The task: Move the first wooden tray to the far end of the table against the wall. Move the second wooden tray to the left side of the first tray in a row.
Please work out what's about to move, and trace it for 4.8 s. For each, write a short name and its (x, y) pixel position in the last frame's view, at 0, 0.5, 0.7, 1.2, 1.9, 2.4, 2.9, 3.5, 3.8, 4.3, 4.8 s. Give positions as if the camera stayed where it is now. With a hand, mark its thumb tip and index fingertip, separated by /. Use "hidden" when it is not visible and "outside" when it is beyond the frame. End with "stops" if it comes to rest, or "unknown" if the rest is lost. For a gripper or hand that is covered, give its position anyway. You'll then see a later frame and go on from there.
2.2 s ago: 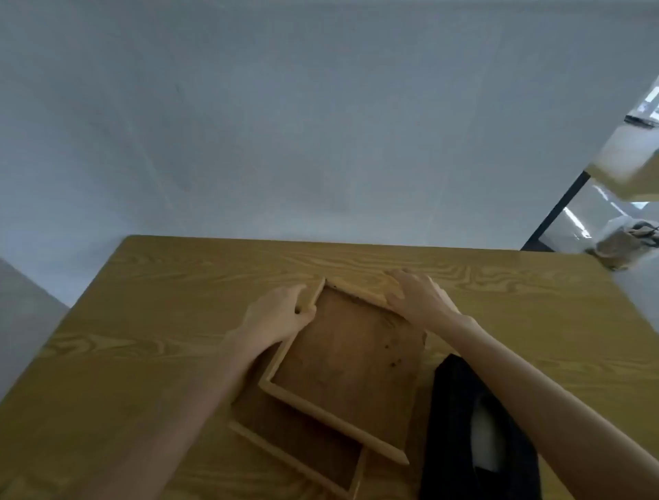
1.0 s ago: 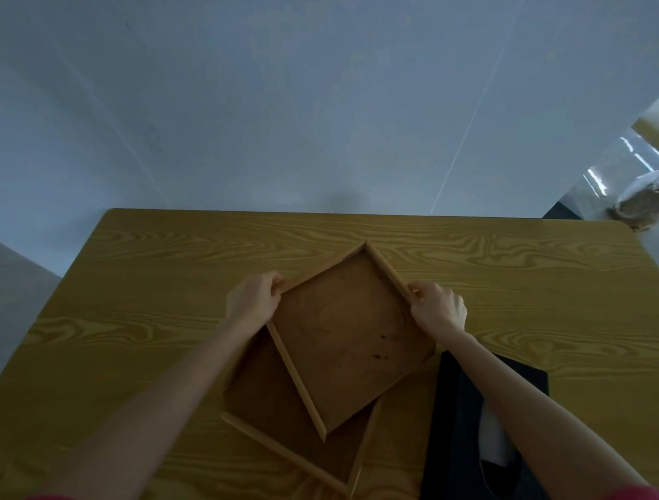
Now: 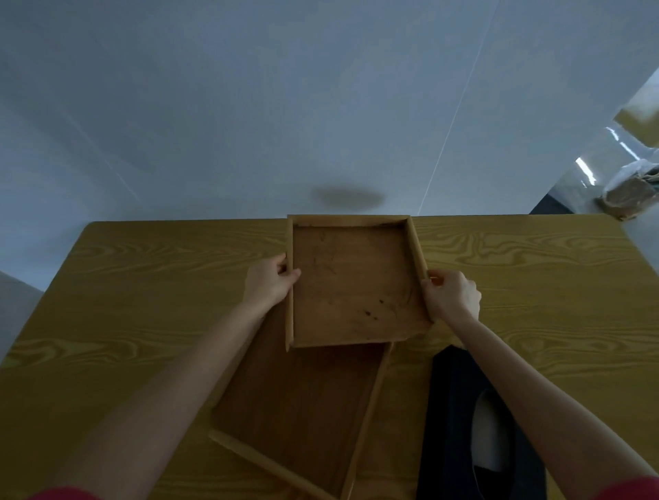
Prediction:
stained wooden tray with a missing side: (355, 281) (371, 262) stops
square wooden tray with four sides: (304, 402) (304, 402) (304, 402) (304, 402) (304, 402) (310, 411) (312, 401) (311, 391) (277, 393) (244, 368) (242, 369)
left hand: (301, 269)/(285, 250) (325, 245)/(311, 233) (326, 242)/(310, 231) (321, 252)/(311, 239) (301, 305)/(302, 298) (299, 307)/(301, 299) (264, 335)/(255, 307) (214, 393)/(211, 375) (166, 405)/(162, 386) (133, 380)/(132, 364) (148, 388)/(149, 356)
right hand: (427, 275)/(426, 268) (433, 254)/(433, 252) (433, 251)/(434, 247) (401, 269)/(408, 243) (377, 305)/(363, 285) (366, 298)/(356, 280) (373, 339)/(386, 309) (354, 430)/(363, 409) (317, 422)/(333, 383) (279, 371)/(288, 348) (262, 385)/(275, 346)

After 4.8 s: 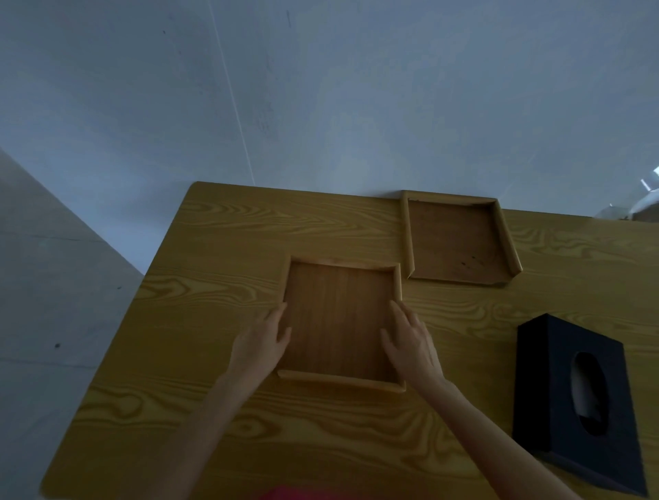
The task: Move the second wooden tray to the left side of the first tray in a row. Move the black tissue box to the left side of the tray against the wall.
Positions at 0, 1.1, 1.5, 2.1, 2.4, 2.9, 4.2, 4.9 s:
square wooden tray with four sides: (340, 323) (347, 262) (353, 233) stops
black tissue box: (579, 400) (579, 400) (579, 400) (579, 400) (579, 400) (579, 400) (554, 393) (495, 380)
left hand: (291, 320)/(284, 296) (343, 300)/(341, 284) (350, 269)/(347, 256) (352, 261)/(347, 241) (359, 244)/(351, 215) (391, 251)/(381, 215) (587, 407)/(529, 356) (493, 369)/(495, 331)
right hand: (384, 329)/(392, 299) (380, 318)/(374, 299) (381, 269)/(374, 253) (378, 273)/(374, 243) (387, 262)/(387, 226) (439, 263)/(444, 227) (590, 361)/(586, 321) (548, 374)/(566, 357)

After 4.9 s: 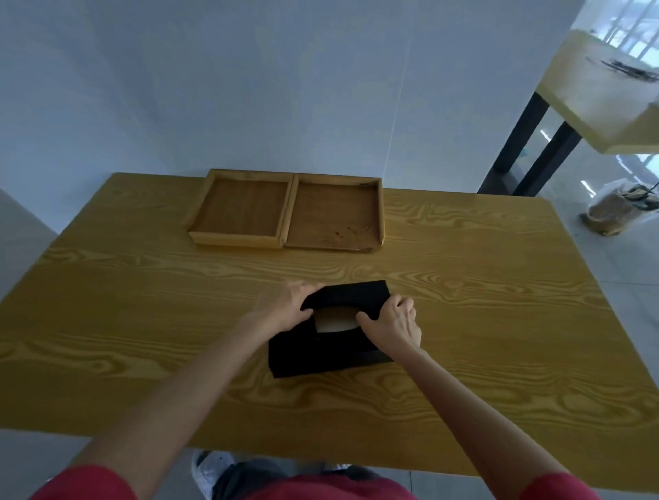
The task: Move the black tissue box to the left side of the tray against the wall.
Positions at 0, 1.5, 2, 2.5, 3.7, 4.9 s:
black tissue box: (334, 328) (227, 302) (138, 278) (114, 243) (125, 220) (139, 177)
left hand: (313, 310)/(324, 280) (164, 297)/(162, 293) (62, 269)/(70, 264) (47, 231)/(58, 231) (80, 215)/(94, 211) (116, 182)/(110, 163)
right hand: (359, 313)/(388, 301) (264, 301)/(274, 295) (159, 274)/(174, 271) (130, 237)/(151, 235) (137, 239)/(139, 212) (145, 189)/(148, 166)

